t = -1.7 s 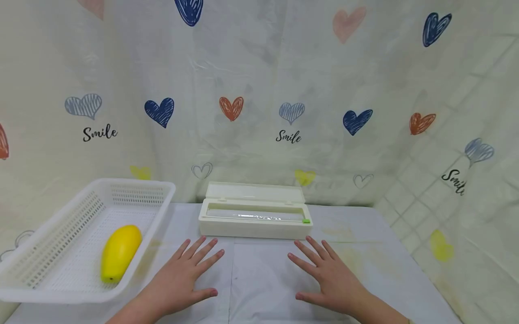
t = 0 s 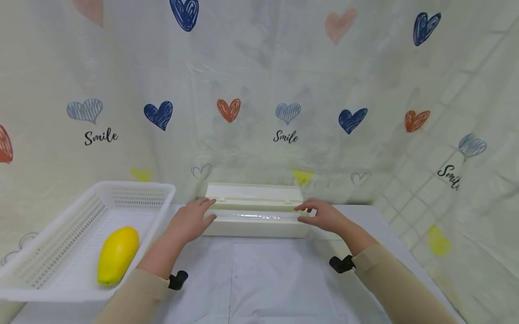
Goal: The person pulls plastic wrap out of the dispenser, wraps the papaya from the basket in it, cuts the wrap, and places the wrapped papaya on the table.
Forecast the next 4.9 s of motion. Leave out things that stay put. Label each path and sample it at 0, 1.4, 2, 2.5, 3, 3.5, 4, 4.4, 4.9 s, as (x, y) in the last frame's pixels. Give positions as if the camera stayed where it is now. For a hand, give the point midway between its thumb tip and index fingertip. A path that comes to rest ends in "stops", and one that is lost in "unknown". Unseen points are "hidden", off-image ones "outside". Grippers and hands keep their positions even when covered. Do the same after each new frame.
left hand: (221, 210) (226, 209) (225, 201) (226, 199) (224, 201) (224, 205) (225, 205) (225, 204) (224, 199)
right hand: (304, 216) (299, 217) (295, 217) (292, 217) (294, 213) (296, 212) (296, 211) (298, 206) (300, 202)

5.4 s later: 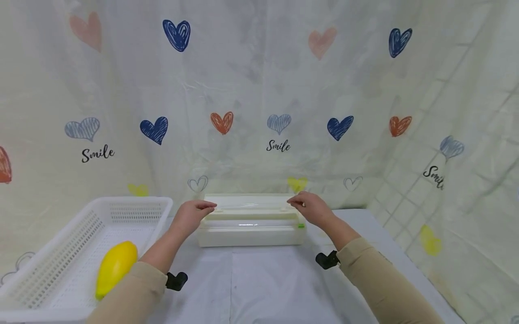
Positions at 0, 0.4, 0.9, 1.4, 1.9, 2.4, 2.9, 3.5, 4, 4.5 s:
clear plastic wrap: (251, 213) (251, 213) (252, 212) (251, 210) (251, 207) (251, 204) (252, 200) (252, 197) (253, 197) (253, 207)
left hand: (221, 208) (220, 209) (219, 207) (217, 204) (216, 199) (215, 194) (213, 189) (211, 185) (209, 185) (206, 205)
right hand: (297, 205) (298, 207) (300, 205) (300, 201) (301, 196) (303, 190) (305, 185) (308, 182) (313, 180) (317, 194)

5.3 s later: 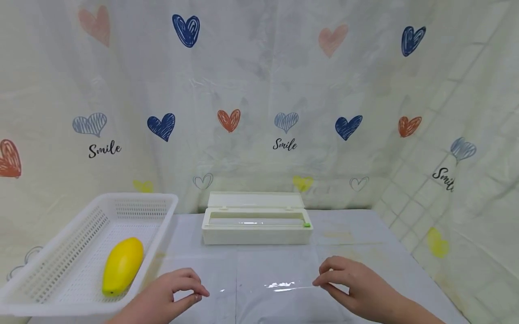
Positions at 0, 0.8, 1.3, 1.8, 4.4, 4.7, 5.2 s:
yellow papaya: (123, 265) (123, 265) (123, 265) (123, 265) (120, 254) (122, 244) (144, 226)
clear plastic wrap: (259, 257) (257, 272) (258, 275) stops
left hand: (211, 299) (214, 322) (221, 317) (212, 302) (129, 249) (131, 238) (148, 223)
right hand: (325, 290) outside (310, 320) (307, 308) (313, 224) stops

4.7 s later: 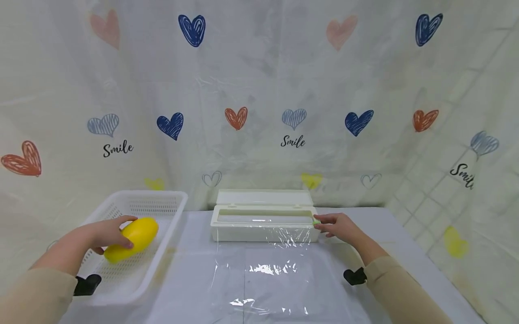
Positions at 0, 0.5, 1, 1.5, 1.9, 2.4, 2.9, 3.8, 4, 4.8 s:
yellow papaya: (131, 239) (151, 223) (201, 229) (254, 247) (263, 256) (262, 256) (263, 257) (254, 265) (255, 258) (255, 258)
left hand: (143, 234) (158, 220) (206, 225) (258, 244) (269, 255) (266, 254) (267, 256) (255, 261) (244, 277) (222, 309)
right hand: (322, 223) (321, 224) (321, 224) (321, 224) (321, 225) (321, 224) (324, 222) (318, 238) (314, 263) (319, 310)

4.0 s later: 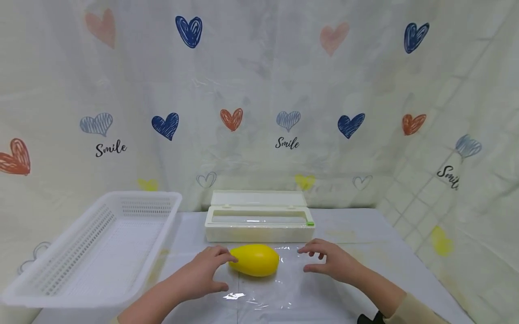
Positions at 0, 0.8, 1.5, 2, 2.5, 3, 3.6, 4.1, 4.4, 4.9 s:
clear plastic wrap: (260, 279) (260, 279) (260, 276) (261, 267) (263, 254) (260, 246) stops
left hand: (240, 277) (217, 309) (220, 301) (223, 283) (227, 257) (226, 241) (228, 242) (230, 246) (230, 244) (228, 242)
right hand: (308, 262) (313, 308) (314, 302) (316, 285) (315, 260) (308, 237) (304, 240) stops

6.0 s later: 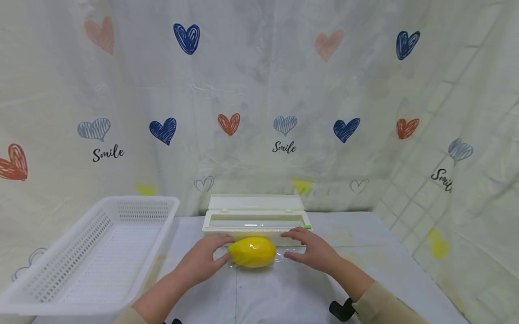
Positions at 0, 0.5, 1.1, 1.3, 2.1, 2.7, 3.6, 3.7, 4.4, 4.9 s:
yellow papaya: (252, 252) (253, 252) (253, 250) (251, 249) (251, 250) (253, 248) (252, 244) (253, 243) (252, 240) (253, 237)
clear plastic wrap: (256, 252) (256, 252) (256, 250) (255, 250) (255, 250) (257, 247) (257, 242) (257, 242) (256, 239) (256, 235)
left hand: (239, 250) (252, 259) (252, 257) (252, 257) (248, 249) (256, 253) (257, 246) (257, 245) (252, 239) (254, 242)
right hand: (289, 247) (272, 256) (269, 254) (268, 253) (268, 251) (270, 244) (274, 233) (270, 238) (266, 243) (266, 236)

